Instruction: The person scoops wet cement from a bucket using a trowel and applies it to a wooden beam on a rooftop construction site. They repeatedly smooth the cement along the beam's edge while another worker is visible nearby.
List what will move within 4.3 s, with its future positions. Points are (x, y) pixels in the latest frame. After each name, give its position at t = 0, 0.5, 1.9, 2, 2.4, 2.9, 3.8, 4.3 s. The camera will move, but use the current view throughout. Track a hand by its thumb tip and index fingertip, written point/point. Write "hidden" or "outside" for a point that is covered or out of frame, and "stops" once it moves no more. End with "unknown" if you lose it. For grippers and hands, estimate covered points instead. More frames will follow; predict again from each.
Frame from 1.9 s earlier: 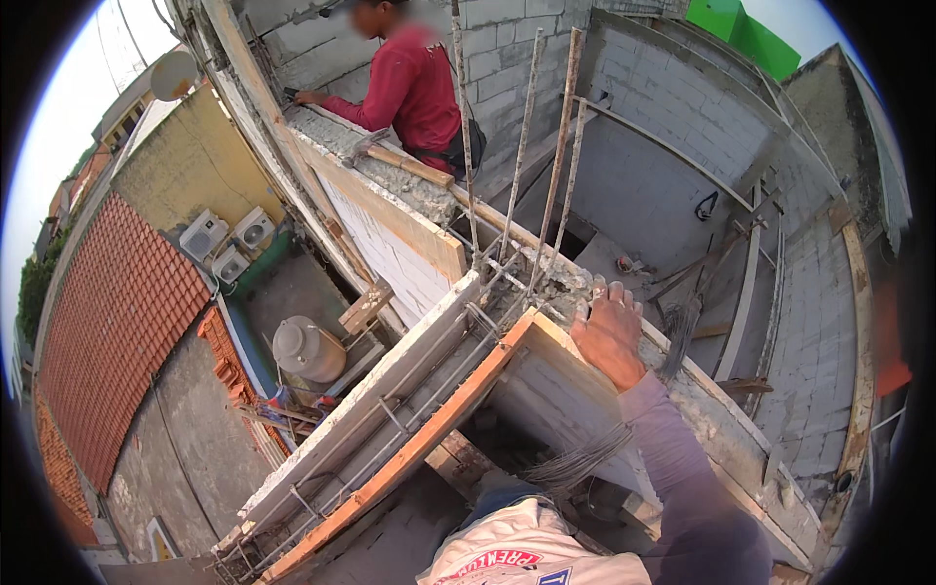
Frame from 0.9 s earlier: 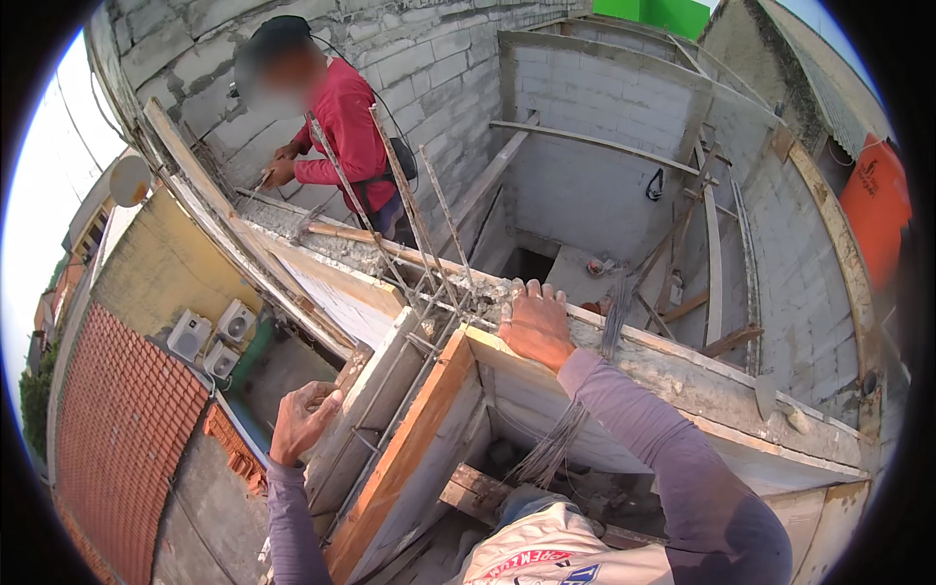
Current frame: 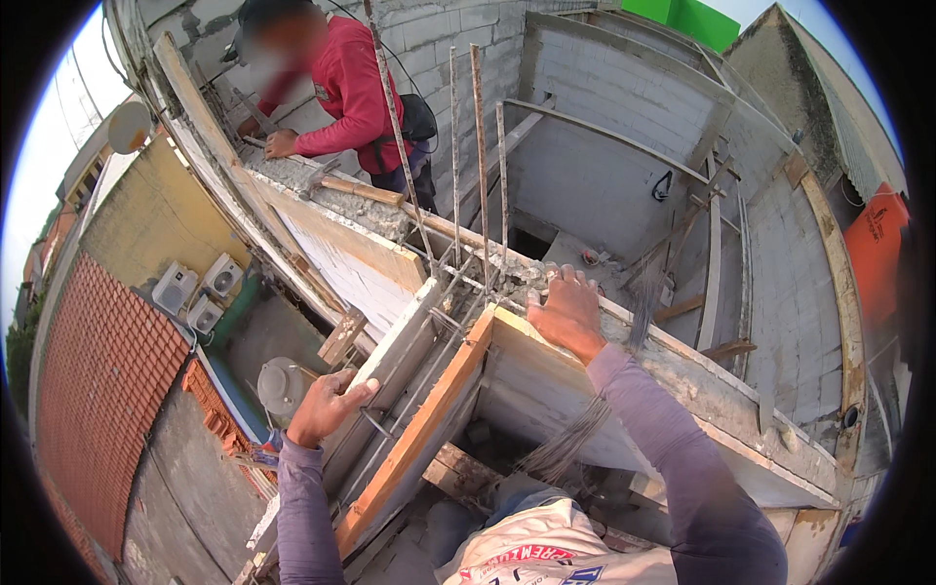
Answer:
left hand: (377, 381)/(362, 391) (379, 380)/(371, 382) (386, 382)/(371, 372) (385, 382)/(370, 372) (386, 381)/(368, 370) (386, 381)/(371, 372) stops
right hand: (541, 299)/(562, 271) (546, 297)/(569, 275) (551, 293)/(570, 266) (551, 294)/(571, 267) (550, 292)/(569, 266) stops

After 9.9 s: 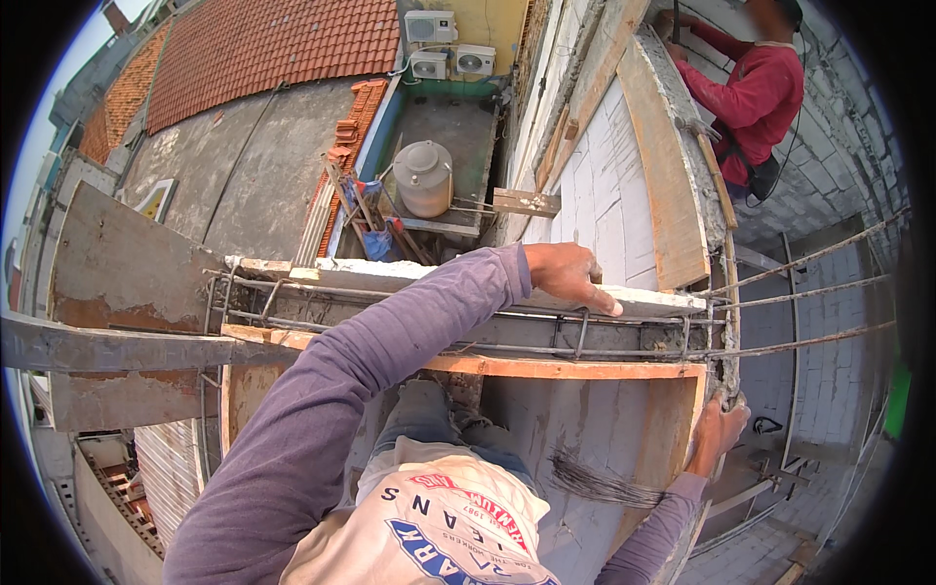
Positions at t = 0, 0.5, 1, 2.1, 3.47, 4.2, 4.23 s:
left hand: (612, 314)/(583, 285) (611, 313)/(582, 284) (612, 313)/(583, 286) (612, 314)/(582, 286) (609, 314)/(582, 289) (597, 298)/(567, 285) (596, 297)/(565, 284)

